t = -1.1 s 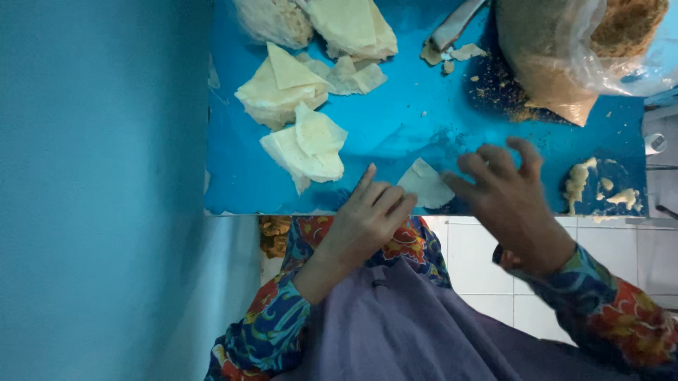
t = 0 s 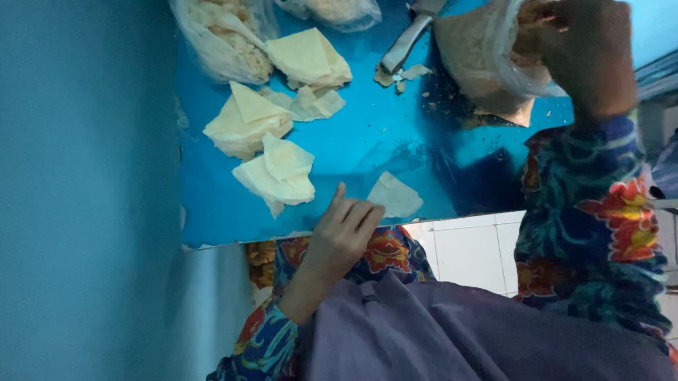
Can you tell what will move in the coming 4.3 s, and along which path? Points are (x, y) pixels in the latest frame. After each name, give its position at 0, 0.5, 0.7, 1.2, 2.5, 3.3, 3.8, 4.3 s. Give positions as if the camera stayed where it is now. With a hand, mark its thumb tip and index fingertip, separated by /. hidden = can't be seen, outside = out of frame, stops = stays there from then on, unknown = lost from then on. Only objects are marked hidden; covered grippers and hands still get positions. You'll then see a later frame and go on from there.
small pale pastry wrapper: (394, 197) (394, 197) (394, 197) (387, 196) (392, 195) (388, 191) (387, 189) (385, 183)
left hand: (369, 221)/(379, 206) (375, 222)/(379, 211) (377, 225)/(379, 214) (377, 222)/(377, 214) (389, 225)/(392, 211) (383, 209)/(385, 203) (381, 194)/(381, 196) (379, 199)/(380, 189)
right hand: (541, 32)/(538, 22) (539, 38)/(541, 33) (439, 165)/(446, 133) (410, 214)/(393, 188) (411, 208)/(407, 169) (403, 206)/(391, 160) (399, 198)/(385, 143) (401, 200)/(389, 159)

